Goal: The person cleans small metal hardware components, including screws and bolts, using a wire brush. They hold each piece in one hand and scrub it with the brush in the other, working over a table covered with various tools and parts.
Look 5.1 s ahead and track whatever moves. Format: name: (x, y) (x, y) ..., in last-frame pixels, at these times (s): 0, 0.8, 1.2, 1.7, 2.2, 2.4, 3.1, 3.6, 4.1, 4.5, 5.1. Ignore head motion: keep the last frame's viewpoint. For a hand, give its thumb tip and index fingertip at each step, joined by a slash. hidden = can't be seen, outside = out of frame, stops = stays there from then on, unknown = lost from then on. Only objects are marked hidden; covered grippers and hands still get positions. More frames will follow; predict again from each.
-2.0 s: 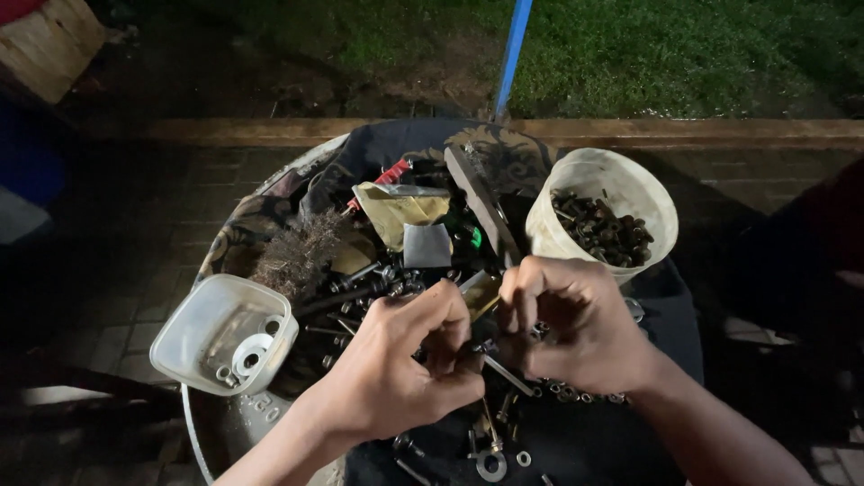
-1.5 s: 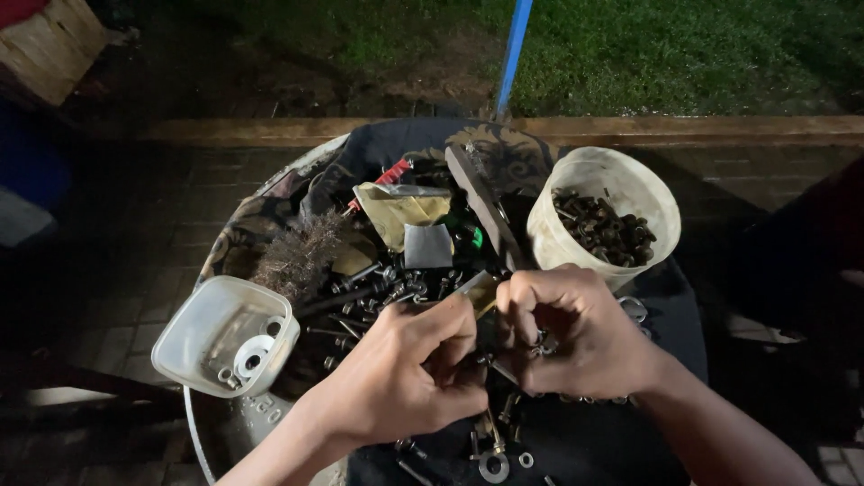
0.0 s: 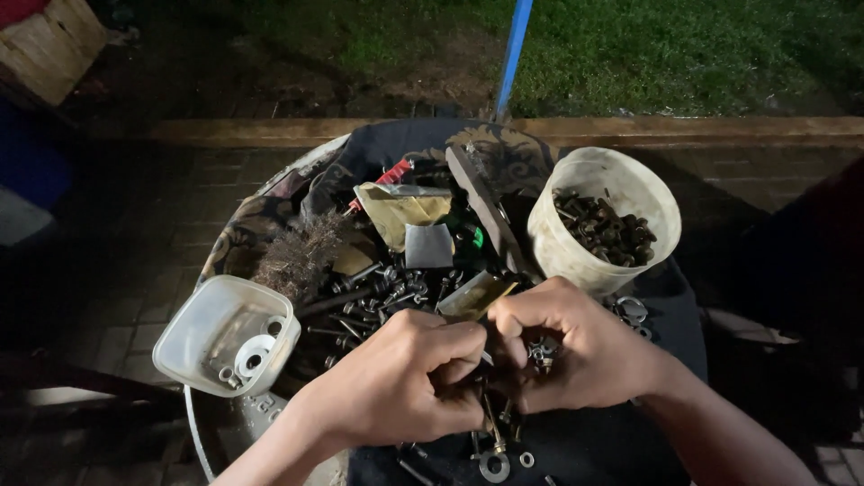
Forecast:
small dark metal bolt: (483, 367) (483, 360) (471, 328) (482, 313) (475, 315) (476, 316) (478, 315) (470, 309) (482, 312) stops
left hand: (472, 404)/(433, 380) (465, 383)/(436, 373) (480, 337)/(489, 310) (477, 325)/(486, 294) (478, 326)/(485, 296) (480, 326)/(484, 297) (480, 327)/(485, 297) (472, 317)/(479, 286) (478, 322)/(468, 321) (472, 331)/(469, 329) (472, 325)/(474, 319)
right hand: (492, 399)/(531, 366) (502, 375)/(536, 354) (498, 291)/(502, 289) (505, 318)/(510, 312) (487, 314)/(505, 305) (487, 315)/(504, 308) (492, 312)/(512, 305) (510, 308)/(511, 293) (494, 319)/(504, 308) (492, 319)/(502, 314) (495, 313)/(510, 321)

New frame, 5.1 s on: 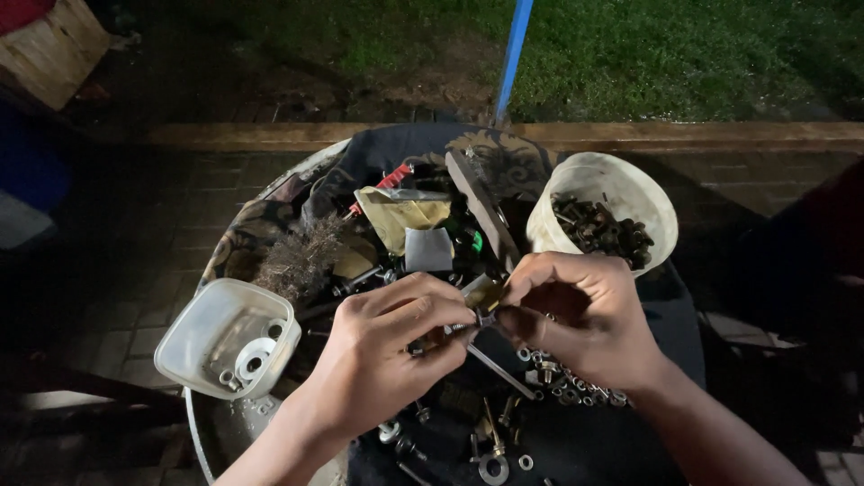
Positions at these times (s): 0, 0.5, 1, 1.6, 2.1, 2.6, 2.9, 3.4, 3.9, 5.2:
small dark metal bolt: (481, 320) (477, 329) (475, 336) (471, 335) (473, 334) (472, 336) (473, 337) (477, 340) (479, 337) (477, 331)
left hand: (471, 327)/(473, 321) (456, 331)/(466, 333) (460, 341)/(458, 351) (462, 346)/(456, 341) (451, 340)/(458, 347) (451, 343)/(455, 353) (467, 349)/(459, 349) (458, 347)/(462, 351) (463, 341)/(464, 349) (456, 335)/(457, 350)
right hand: (494, 316)/(509, 323) (482, 340)/(485, 332) (486, 339)/(493, 336) (471, 340)/(482, 342) (479, 335)/(490, 333) (486, 335)/(497, 331) (476, 339)/(493, 345) (486, 334)/(497, 326) (489, 326)/(492, 318) (486, 337)/(498, 338)

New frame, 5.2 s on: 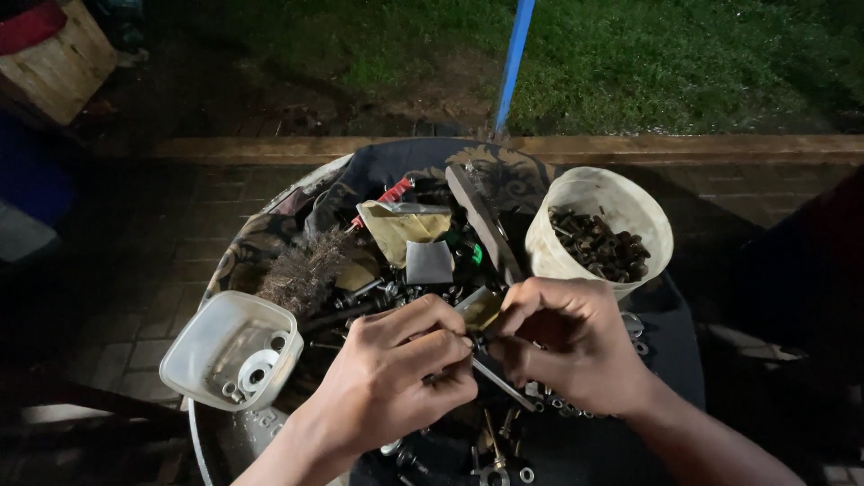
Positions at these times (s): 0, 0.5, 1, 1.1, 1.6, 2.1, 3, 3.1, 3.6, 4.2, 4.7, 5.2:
small dark metal bolt: (477, 343) (479, 345) (479, 346) (482, 344) (487, 345) (482, 350) (484, 360) stops
left hand: (456, 347)/(457, 361) (456, 348)/(457, 362) (460, 346)/(456, 360) (465, 349)/(460, 362) (477, 350)/(472, 356) (473, 351)/(461, 365) (473, 362)/(465, 374) (473, 360)/(463, 372) (473, 363)/(458, 378) (472, 357)/(461, 374) (476, 368)/(461, 380) (472, 362)/(458, 376)
right hand: (485, 349)/(497, 350) (490, 343)/(507, 341) (484, 351)/(506, 349) (491, 351)/(508, 345) (498, 340)/(515, 342) (491, 352)/(515, 350) (486, 363)/(512, 357) (484, 358)/(510, 354) (482, 362)/(511, 359) (485, 355)/(514, 352) (490, 357)/(516, 357) (487, 358)/(518, 358)

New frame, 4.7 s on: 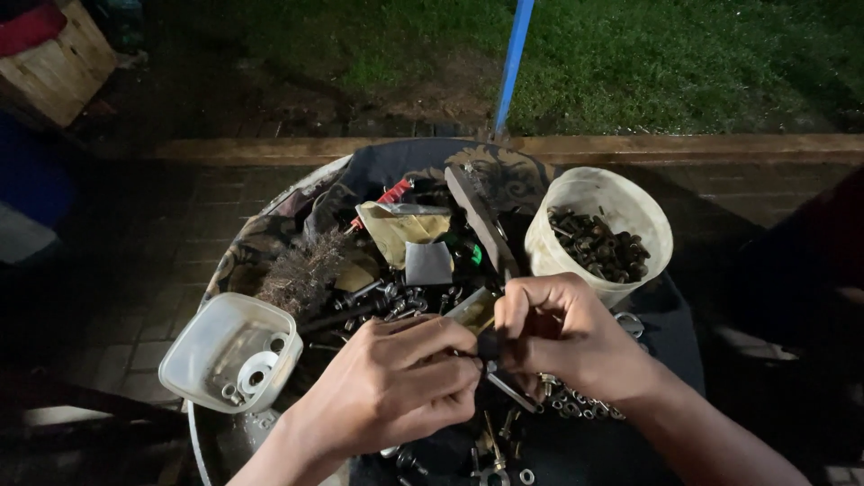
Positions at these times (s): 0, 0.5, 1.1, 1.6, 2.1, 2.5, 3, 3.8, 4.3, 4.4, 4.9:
right hand: (489, 358)/(514, 358) (486, 358)/(517, 358) (490, 344)/(520, 348) (492, 351)/(517, 349) (481, 363)/(516, 361) (486, 365)/(514, 362) (485, 362)/(514, 361) (477, 361)/(514, 362) (488, 361)/(517, 360) (498, 354)/(517, 347) (503, 314)/(519, 322)

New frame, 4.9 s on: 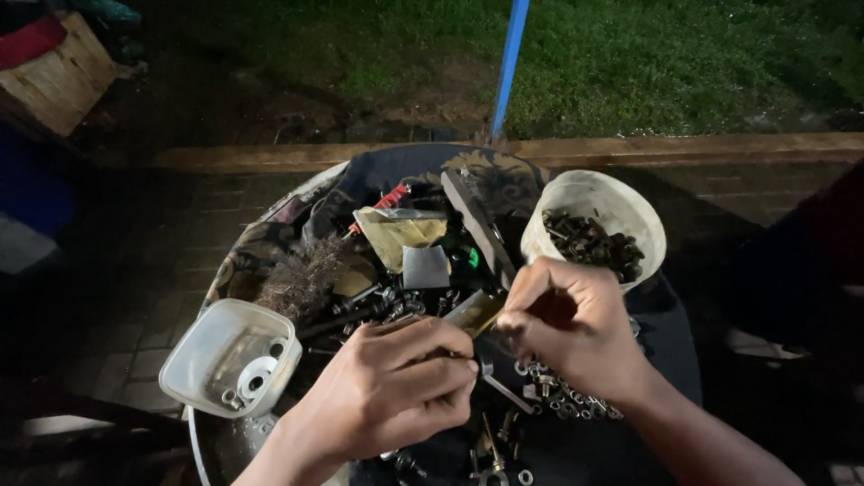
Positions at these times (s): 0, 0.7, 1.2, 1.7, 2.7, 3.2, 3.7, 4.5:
left hand: (465, 365)/(460, 380) (456, 357)/(457, 369) (469, 369)/(453, 377) (462, 366)/(454, 381) (471, 377)/(452, 390) (457, 368)/(452, 387) (461, 368)/(452, 385) (451, 352)/(464, 354)
right hand: (496, 317)/(512, 325) (482, 358)/(488, 351) (478, 373)/(478, 359) (481, 371)/(493, 336) (478, 378)/(495, 362) (478, 367)/(471, 343) (476, 357)/(478, 352) (486, 334)/(495, 316)

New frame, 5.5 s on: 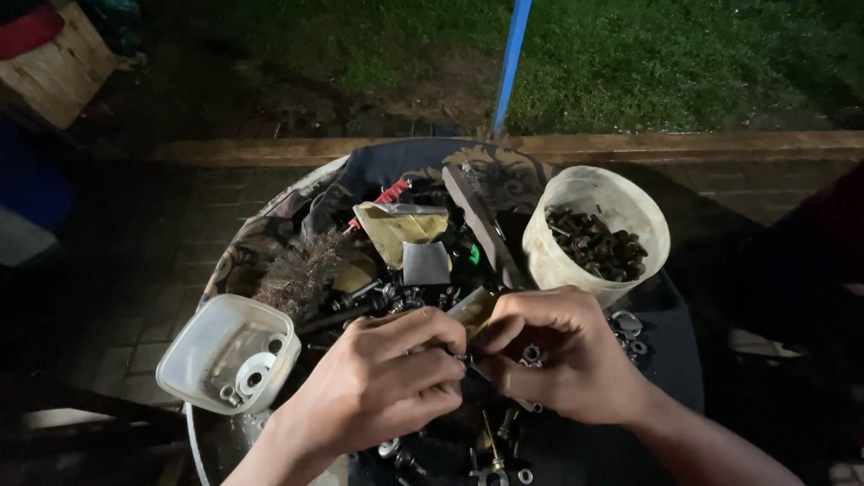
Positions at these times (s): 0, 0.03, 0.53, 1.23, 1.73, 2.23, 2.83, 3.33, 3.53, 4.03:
left hand: (469, 367)/(448, 377) (470, 368)/(449, 377) (455, 352)/(446, 373) (454, 356)/(448, 376) (458, 363)/(450, 386) (473, 370)/(460, 381) stops
right hand: (471, 362)/(478, 361) (472, 364)/(477, 363) (475, 353)/(489, 357) (475, 360)/(502, 359) (503, 308)/(509, 313) (480, 354)/(488, 347) (481, 355)/(501, 344) (477, 355)/(497, 347) (481, 354)/(501, 345) (479, 365)/(504, 350)

